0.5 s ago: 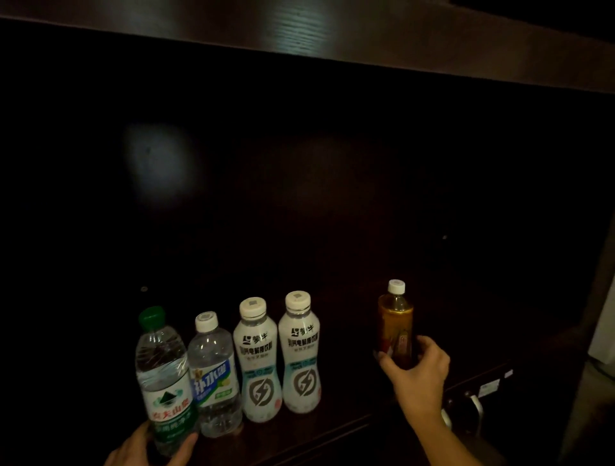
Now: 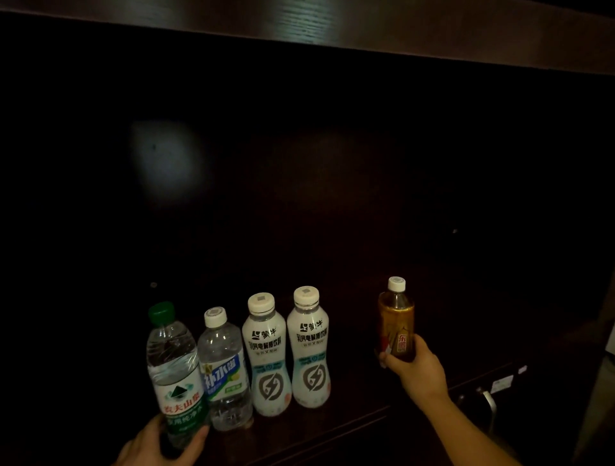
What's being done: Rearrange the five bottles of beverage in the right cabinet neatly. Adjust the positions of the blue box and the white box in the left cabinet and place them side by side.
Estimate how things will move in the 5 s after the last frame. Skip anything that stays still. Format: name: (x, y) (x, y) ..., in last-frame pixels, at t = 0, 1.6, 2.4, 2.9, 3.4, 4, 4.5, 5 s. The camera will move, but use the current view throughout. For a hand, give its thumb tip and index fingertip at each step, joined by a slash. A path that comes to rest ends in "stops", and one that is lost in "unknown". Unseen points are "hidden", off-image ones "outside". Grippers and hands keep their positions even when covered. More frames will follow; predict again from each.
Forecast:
left hand: (221, 435)/(183, 407) outside unknown
right hand: (380, 358)/(393, 345) (192, 465)/(185, 463) unknown

